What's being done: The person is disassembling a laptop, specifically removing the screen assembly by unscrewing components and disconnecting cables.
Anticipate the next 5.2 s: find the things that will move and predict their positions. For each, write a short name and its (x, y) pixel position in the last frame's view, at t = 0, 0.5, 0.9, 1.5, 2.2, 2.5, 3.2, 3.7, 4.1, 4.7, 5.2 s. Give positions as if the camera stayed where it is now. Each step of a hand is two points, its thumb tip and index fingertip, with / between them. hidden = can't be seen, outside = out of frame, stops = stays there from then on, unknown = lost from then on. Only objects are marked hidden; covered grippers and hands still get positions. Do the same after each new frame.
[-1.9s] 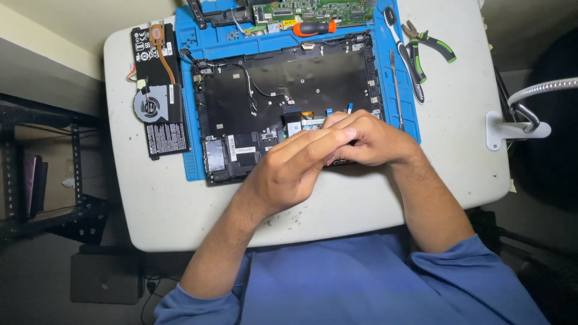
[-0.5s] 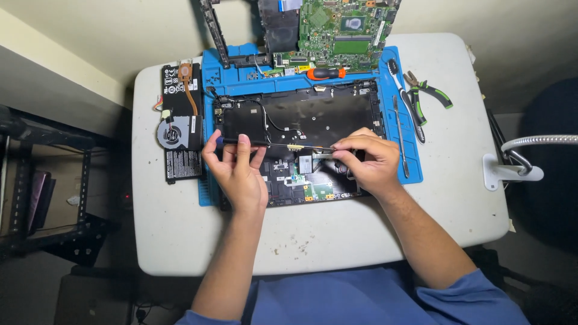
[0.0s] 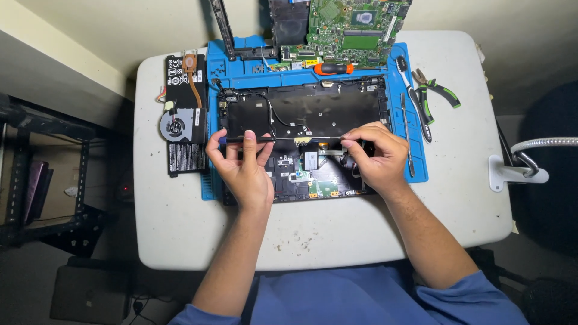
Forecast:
black precision screwdriver with blue cap: (281, 139) (283, 147) (284, 148) (288, 149) (285, 148) (286, 148) (360, 163) (369, 170) (372, 178) hidden hidden
left hand: (247, 134)/(223, 132) (253, 139)/(226, 126) (258, 147)/(230, 135) (266, 149)/(238, 135) (260, 146)/(232, 133) (260, 147)/(233, 133) (368, 171)/(374, 141) (375, 174)/(390, 151) (379, 181)/(401, 166) (390, 188)/(430, 194) (400, 189)/(426, 189)
right hand: (342, 137)/(347, 139) (333, 147)/(336, 147) (325, 152)/(326, 153) (321, 153)/(323, 153) (322, 155)/(320, 156) (323, 156)/(321, 155) (364, 189)/(380, 179) (363, 190)/(384, 180) (364, 190)/(383, 182) (397, 192)/(398, 171) (383, 182)/(407, 172)

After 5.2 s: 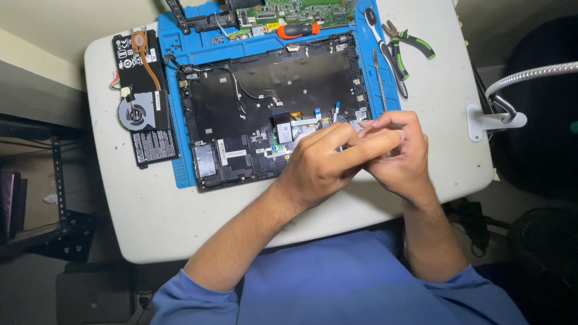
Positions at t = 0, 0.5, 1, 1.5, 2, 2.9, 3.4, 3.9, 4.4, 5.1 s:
black precision screwdriver with blue cap: hidden hidden hidden hidden hidden (344, 135) (280, 120) (275, 115) (274, 111) (272, 111)
left hand: (370, 146)/(395, 141) (364, 147)/(392, 133) (370, 145)/(393, 127) (370, 154)/(397, 134) (374, 156)/(391, 130) (351, 144)/(354, 120) (249, 105)/(217, 91) (230, 104)/(214, 98) (237, 107)/(211, 100) (235, 109)/(205, 99)
right hand: (357, 144)/(379, 128) (351, 153)/(384, 118) (358, 151)/(378, 114) (355, 148)/(374, 106) (362, 150)/(374, 112) (383, 128)/(386, 107) (365, 140)/(371, 126) (338, 131)/(341, 117) (346, 115)/(345, 112) (351, 115)/(355, 114)

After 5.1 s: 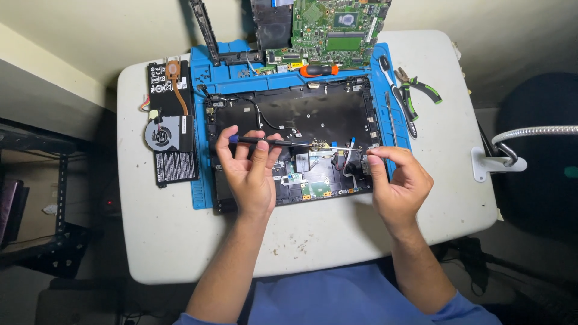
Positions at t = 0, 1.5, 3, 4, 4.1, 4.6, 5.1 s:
black precision screwdriver with blue cap: (296, 145) (296, 149) (273, 135) (278, 137) (278, 137) (232, 129) (202, 124)
narrow board with long white ribbon cable: (347, 163) hidden (348, 160) (344, 166) (348, 166) (408, 122) (288, 51)
left hand: (262, 141)/(234, 129) (267, 146)/(239, 132) (232, 138)/(216, 131) (238, 138)/(221, 130) (237, 138)/(222, 130) (192, 136)/(181, 129) (168, 134)/(160, 129)
right hand: (370, 154)/(373, 153) (342, 159)/(341, 152) (353, 182)/(361, 179) (359, 188)/(362, 175) (357, 187)/(360, 174) (389, 140)/(402, 127) (298, 81)/(296, 67)

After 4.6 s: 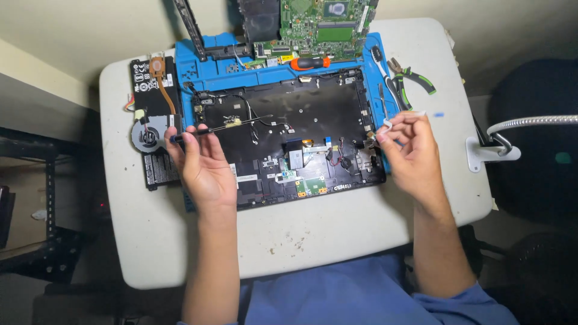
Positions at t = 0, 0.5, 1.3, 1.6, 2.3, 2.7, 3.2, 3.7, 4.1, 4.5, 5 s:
black precision screwdriver with blue cap: (223, 127) (192, 123) (211, 120) (209, 123) (225, 124) (229, 124) (226, 123) (223, 125) (227, 124) stops
narrow board with long white ribbon cable: (404, 116) (279, 44) (230, 53) stops
left hand: (182, 137)/(169, 130) (156, 136)/(148, 130) (179, 132)/(163, 126) (171, 135)/(162, 130) (185, 132)/(174, 126) (187, 131)/(177, 125) (185, 131)/(177, 125) (184, 132)/(176, 126) (187, 131)/(179, 125) stops
right hand: (384, 134)/(397, 120) (289, 76)/(286, 61) (243, 72)/(246, 52) (287, 100)/(295, 95) (296, 166)/(287, 169) (284, 163)/(282, 172) (277, 170)/(278, 176) (293, 161)/(293, 159) (281, 177)/(278, 169) (280, 176)/(281, 174) (312, 179)/(312, 170)

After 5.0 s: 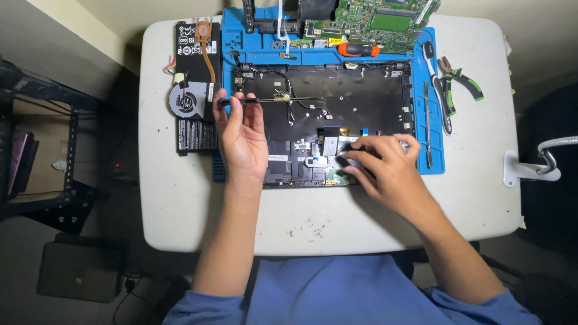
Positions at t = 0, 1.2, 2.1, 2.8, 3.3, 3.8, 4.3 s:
black precision screwdriver with blue cap: (270, 100) (243, 96) (255, 94) (168, 88) (162, 65) (190, 63) (191, 57)
small green circuit board with short ribbon: (337, 176) (370, 111) (307, 52) (313, 52) stops
wide black and grey ribbon cable: (330, 144) (330, 144) (330, 144) (328, 172) (328, 170) (330, 165) hidden
left hand: (229, 102)/(221, 94) (209, 100)/(203, 94) (215, 98)/(206, 93) (160, 109)/(165, 102) (173, 106)/(180, 96) (189, 103)/(194, 94) (188, 100)/(195, 96)
right hand: (347, 168)/(348, 158) (382, 110)/(377, 106) (326, 47)/(322, 37) (332, 189)/(329, 177) (329, 189)/(330, 182) (322, 198)/(329, 180) (304, 124)/(305, 118)

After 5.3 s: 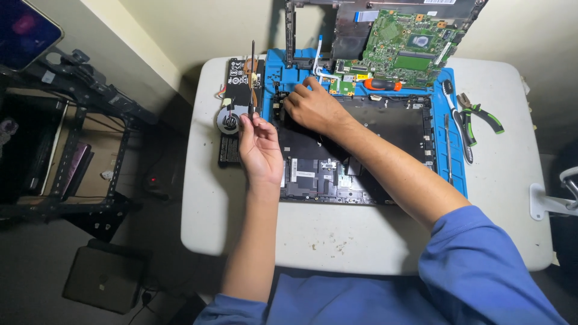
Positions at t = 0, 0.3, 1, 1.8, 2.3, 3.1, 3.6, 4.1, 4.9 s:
black precision screwdriver with blue cap: (252, 88) (251, 88) (257, 82) (431, 129) (431, 141) (410, 146) (405, 147) (423, 146) (442, 154)
black display cable: hidden hidden (303, 106) (331, 115) (331, 115) (331, 115) (331, 115) (331, 115) hidden
left hand: (243, 119)/(247, 116) (242, 120)/(246, 117) (243, 119)/(249, 120) (304, 110)/(298, 103) (296, 96)/(292, 100) (296, 97)/(293, 103) (303, 111)/(299, 114) (298, 106)/(297, 108) (333, 66)/(332, 69)
right hand: (290, 100)/(295, 104) (291, 98)/(299, 97) (301, 98)/(298, 94) (428, 144)/(409, 153) (428, 151)/(410, 160) (410, 155)/(399, 163) (406, 156)/(394, 163) (424, 156)/(406, 163) (443, 165)/(422, 165)

